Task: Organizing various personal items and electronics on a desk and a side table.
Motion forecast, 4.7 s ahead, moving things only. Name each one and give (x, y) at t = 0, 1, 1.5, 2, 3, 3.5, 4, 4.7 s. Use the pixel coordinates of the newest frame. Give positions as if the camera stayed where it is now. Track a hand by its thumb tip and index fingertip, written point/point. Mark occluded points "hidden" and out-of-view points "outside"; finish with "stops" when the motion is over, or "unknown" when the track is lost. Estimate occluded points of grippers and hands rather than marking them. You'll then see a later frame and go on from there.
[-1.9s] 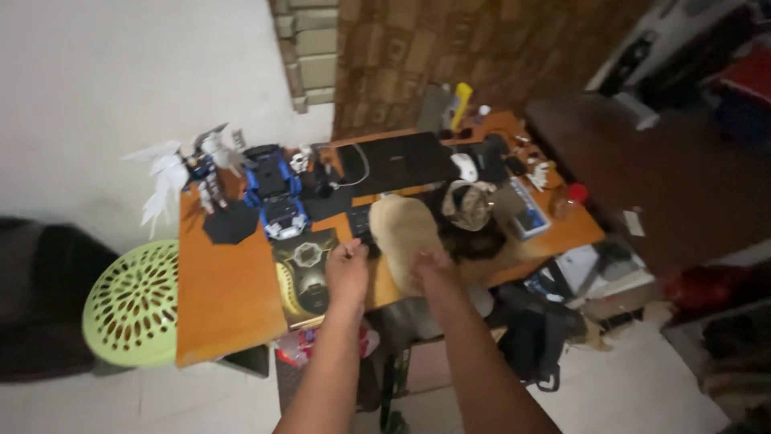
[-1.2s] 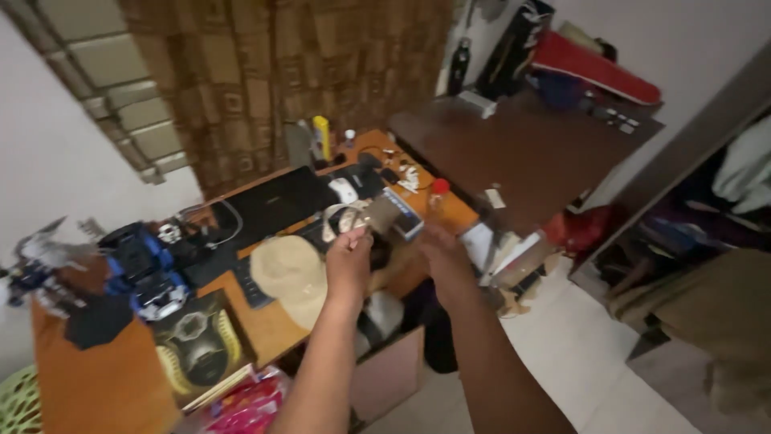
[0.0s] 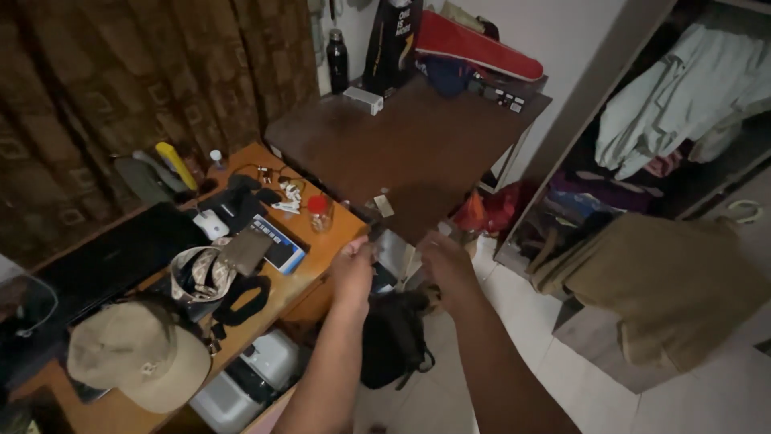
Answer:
small silver key: (367, 205) (367, 205) (367, 205) (367, 205) (364, 209) hidden hidden (325, 234)
left hand: (368, 245)/(371, 238) (374, 202)/(375, 198) (389, 193)/(390, 197) (381, 213)/(378, 213) (362, 208)/(369, 218) (336, 237)/(329, 243) (328, 234)/(324, 235) (358, 209)/(359, 217)
right hand: (425, 245)/(419, 239) (423, 178)/(422, 177) (434, 168)/(432, 167) (419, 164)/(412, 165) (388, 180)/(385, 178) (384, 201)/(378, 196) (376, 203)/(380, 199) (373, 201)/(375, 207)

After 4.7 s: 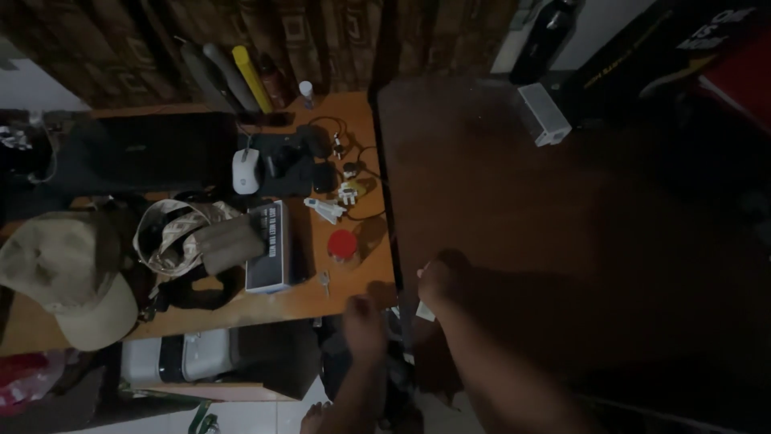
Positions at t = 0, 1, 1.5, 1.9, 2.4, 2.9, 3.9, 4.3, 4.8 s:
left hand: (370, 295)/(369, 300) (442, 342)/(436, 311) (441, 335)/(442, 313) (443, 333)/(437, 306) (434, 339)/(430, 305) (437, 348)/(433, 322) (432, 348)/(430, 309) (438, 335)/(431, 308) (445, 351)/(430, 318)
right hand: (428, 267)/(424, 275) (446, 346)/(453, 326) (482, 342)/(497, 302) (449, 347)/(463, 297) (446, 375)/(450, 314) (445, 364)/(447, 312) (454, 378)/(450, 317) (452, 380)/(449, 317) (448, 345)/(451, 321)

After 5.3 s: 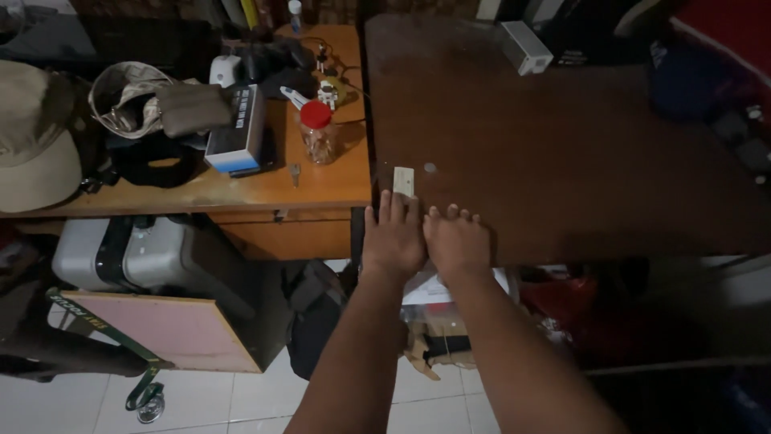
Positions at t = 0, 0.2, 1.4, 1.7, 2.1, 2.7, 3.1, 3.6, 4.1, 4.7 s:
left hand: (421, 228)/(410, 193) (421, 230)/(416, 196) (385, 173)/(378, 184) (379, 177)/(372, 181) (381, 172)/(372, 181) (376, 177)/(363, 172) (376, 180)/(366, 171) (375, 180)/(365, 173) (378, 169)/(368, 174) (381, 178)/(362, 170)
right hand: (429, 222)/(438, 213) (429, 220)/(436, 207) (422, 219)/(436, 200) stops

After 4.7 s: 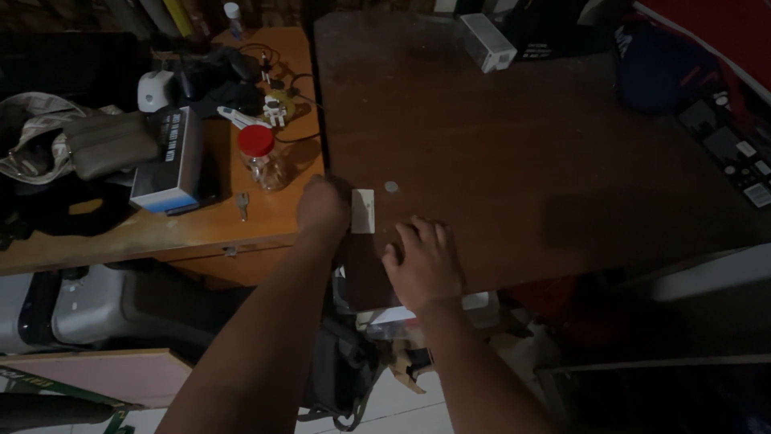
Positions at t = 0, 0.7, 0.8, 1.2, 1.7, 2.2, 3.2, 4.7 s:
small white card: (363, 211) (363, 211) (363, 211) (363, 211) (360, 207) (346, 203) (277, 212) (273, 215)
left hand: (344, 199)/(323, 191) (230, 210)/(221, 206) (229, 210)/(213, 203) (219, 218)/(208, 216) (371, 220)/(332, 215) (341, 209)/(333, 211) (256, 223)/(247, 213) (351, 178)/(349, 180)

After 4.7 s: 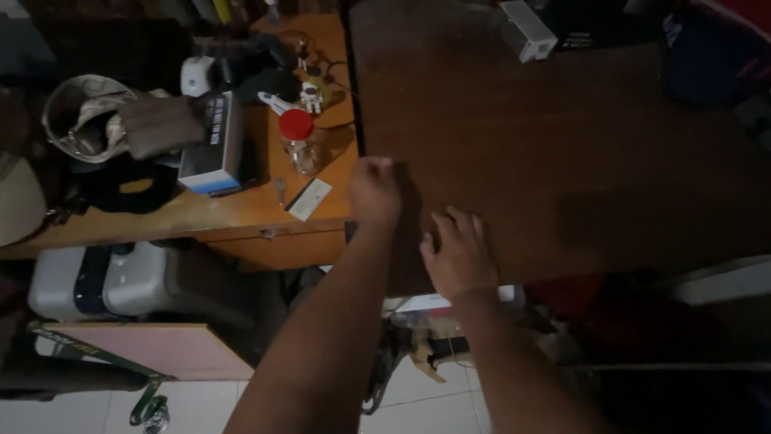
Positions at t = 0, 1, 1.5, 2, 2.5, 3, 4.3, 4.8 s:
left hand: (386, 161)/(384, 163) (250, 204)/(253, 207) (414, 179)/(403, 183) (444, 197)/(432, 211) (468, 196)/(441, 182) (486, 193)/(445, 187) (490, 146)/(460, 131) (505, 51)/(482, 52)
right hand: (428, 237)/(437, 214) (426, 237)/(435, 213) (434, 249)/(439, 221) (436, 236)/(441, 217) (485, 191)/(483, 171) (517, 158)/(533, 139) (523, 184)/(539, 166) unknown

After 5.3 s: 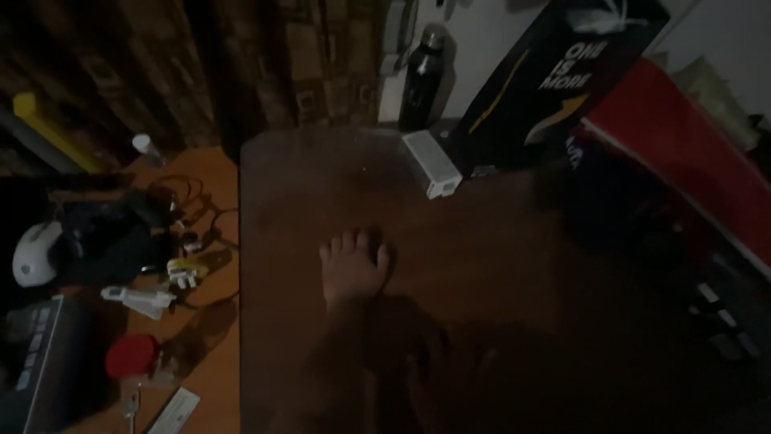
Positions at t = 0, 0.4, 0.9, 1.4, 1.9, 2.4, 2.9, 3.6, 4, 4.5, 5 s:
clear plastic mini fan box: (431, 164) (431, 164) (431, 164) (435, 156) (399, 182) (400, 215) (398, 212) (405, 200) (401, 193) (359, 209) (300, 240)
left hand: (382, 246)/(359, 234) (380, 249)/(357, 238) (385, 257)/(357, 240) (386, 253)/(358, 237) (386, 259)/(356, 243) (391, 260)/(357, 236) (391, 261)/(358, 226) (392, 257)/(358, 225) (387, 269)/(351, 235) (358, 266)/(332, 259) (299, 296)/(279, 294)
right hand: (420, 406)/(443, 398) (414, 327)/(437, 305) (422, 206)/(456, 169) (422, 183)/(449, 157) (429, 175)/(420, 187) (433, 189)/(423, 215) (434, 202)/(426, 220) (424, 223)/(417, 226) (405, 224)/(402, 226) (339, 255)/(355, 245) (343, 246)/(357, 250)

